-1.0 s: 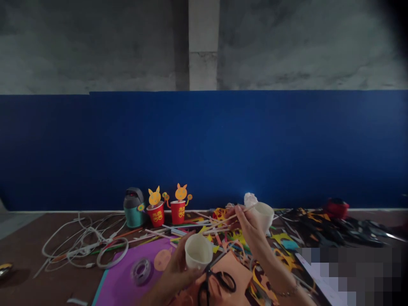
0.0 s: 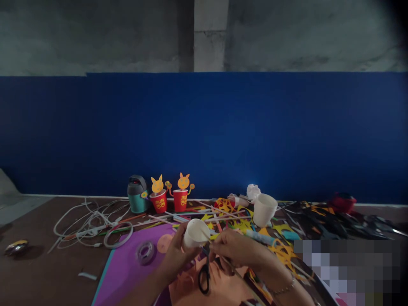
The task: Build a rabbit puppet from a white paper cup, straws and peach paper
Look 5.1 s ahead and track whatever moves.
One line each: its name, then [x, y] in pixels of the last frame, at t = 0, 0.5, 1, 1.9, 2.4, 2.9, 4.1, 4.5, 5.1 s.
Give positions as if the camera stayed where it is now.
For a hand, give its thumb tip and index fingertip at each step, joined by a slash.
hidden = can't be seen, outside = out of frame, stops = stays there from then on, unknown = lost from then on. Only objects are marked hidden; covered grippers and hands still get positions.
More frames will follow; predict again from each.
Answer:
white paper cup: [198, 237] [198, 238] [197, 237] [211, 260] [193, 237] [190, 238] [186, 233] [183, 232] [178, 230]
thin wooden stick: [209, 240] [207, 240] [212, 235] [213, 247] [201, 227] [213, 218] [216, 221] [210, 222] [208, 223]
right hand: [209, 246]/[213, 266] [205, 243]/[212, 261] [207, 239]/[209, 229] [206, 225]/[208, 237] [213, 216]/[215, 223] [221, 206]/[222, 215] [214, 215]/[214, 225] [214, 212]/[213, 225] [209, 221]/[208, 232]

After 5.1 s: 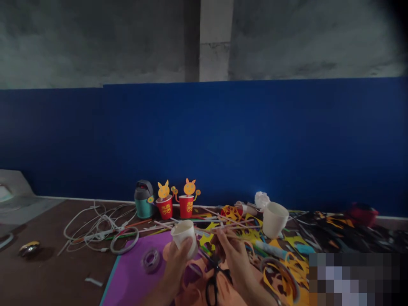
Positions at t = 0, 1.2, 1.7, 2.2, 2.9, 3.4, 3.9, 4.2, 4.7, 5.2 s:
white paper cup: [184, 237] [193, 234] [195, 238] [183, 232] [180, 229] [182, 232] [185, 234] [186, 233] [188, 235] [186, 232]
thin wooden stick: [215, 230] [236, 233] hidden hidden hidden hidden hidden hidden hidden hidden
black-handled scissors: [215, 269] [215, 269] [215, 269] [215, 269] [215, 267] [217, 261] [205, 248] [205, 249] [210, 243] [201, 252]
left hand: [191, 236]/[190, 233] [198, 243]/[192, 225] [200, 249]/[193, 228] [181, 226]/[186, 225] [175, 224]/[180, 220] [178, 226]/[182, 221] [183, 227]/[189, 228] [184, 227]/[190, 227] [189, 232]/[190, 231] unknown
right hand: [217, 228]/[216, 240] [238, 220]/[239, 221] [224, 236]/[219, 237] [225, 275]/[208, 250] [228, 277]/[213, 250] [230, 269]/[215, 242] [210, 259]/[198, 252] [210, 260]/[198, 251] [202, 251]/[202, 273] [214, 267]/[201, 258]

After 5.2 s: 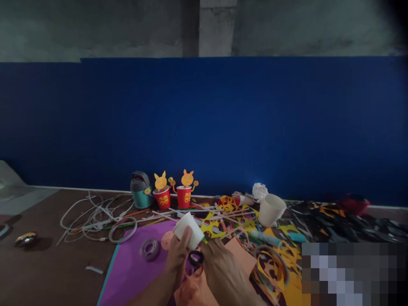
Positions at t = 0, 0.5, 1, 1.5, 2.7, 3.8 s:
white paper cup: [183, 225] [181, 222] [189, 230] [195, 232] [194, 235] [186, 227]
thin wooden stick: hidden hidden [229, 228] [222, 222] [237, 222] hidden
black-handled scissors: [199, 253] [213, 266] [220, 265] stops
right hand: [210, 258]/[199, 249] [217, 249]/[210, 250] [241, 234]/[232, 229] [235, 232]/[229, 232] [238, 219]/[228, 222] [208, 248]/[204, 220]

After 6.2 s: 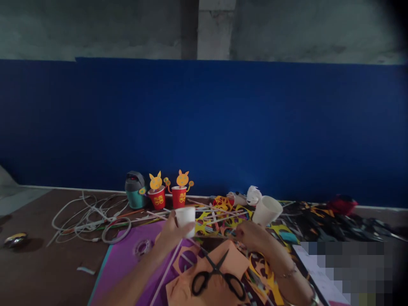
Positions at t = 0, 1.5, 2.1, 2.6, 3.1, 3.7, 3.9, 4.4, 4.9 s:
green straw: hidden hidden [201, 207] [191, 202] [187, 198] [188, 200] [186, 197] [194, 205] [200, 211]
white straw: hidden hidden hidden hidden hidden [219, 214] [217, 208] [223, 229] [203, 240]
right hand: [242, 234]/[240, 240] [203, 234]/[202, 230] [218, 205]/[218, 211] [221, 209]/[219, 212] [221, 225]/[220, 229] [226, 215]/[224, 218] [221, 207]/[218, 208] [220, 204]/[219, 205] [203, 218]/[205, 220]

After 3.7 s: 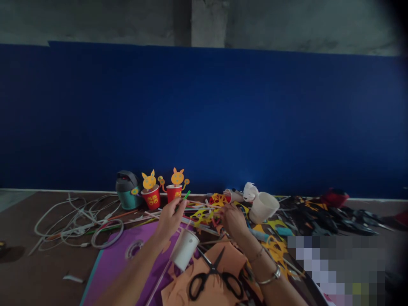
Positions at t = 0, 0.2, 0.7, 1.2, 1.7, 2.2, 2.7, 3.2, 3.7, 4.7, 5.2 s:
green straw: [183, 200] [181, 197] [190, 205] [196, 211] [185, 209] [180, 206] [184, 210] [184, 209] [184, 209] [183, 209] [189, 214]
white straw: [215, 212] [213, 206] [220, 229] [199, 242] [192, 232] [184, 230] [186, 240] [186, 239] [185, 239] [184, 238] [193, 244]
red-orange straw: hidden hidden hidden hidden hidden hidden hidden hidden hidden [234, 216] [230, 206]
left hand: [187, 201]/[189, 204] [185, 199]/[189, 200] [194, 205]/[197, 206] [199, 210]/[204, 209] [189, 202]/[191, 201] [186, 199]/[187, 201] [189, 203]/[191, 205] unknown
right hand: [223, 213]/[220, 216] [217, 206]/[214, 206] [217, 203]/[215, 204] [199, 220]/[201, 220] [225, 201]/[222, 204] unknown

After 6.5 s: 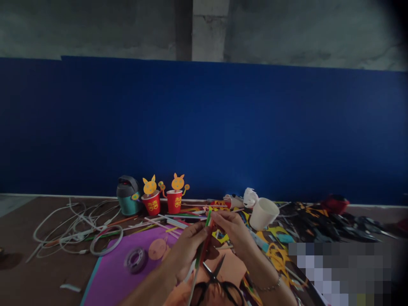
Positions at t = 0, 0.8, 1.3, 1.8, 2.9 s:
green straw: [204, 238] [205, 244] [206, 243] [206, 247] [206, 255]
white straw: [200, 258] [204, 261] [205, 261] [204, 262] [209, 266]
red-orange straw: [207, 239] [209, 245] [210, 243] [210, 246] [212, 253]
left hand: [210, 224]/[215, 228] [212, 231]/[215, 234] [215, 232]/[220, 236] [213, 227]/[219, 231] [215, 232]/[219, 237]

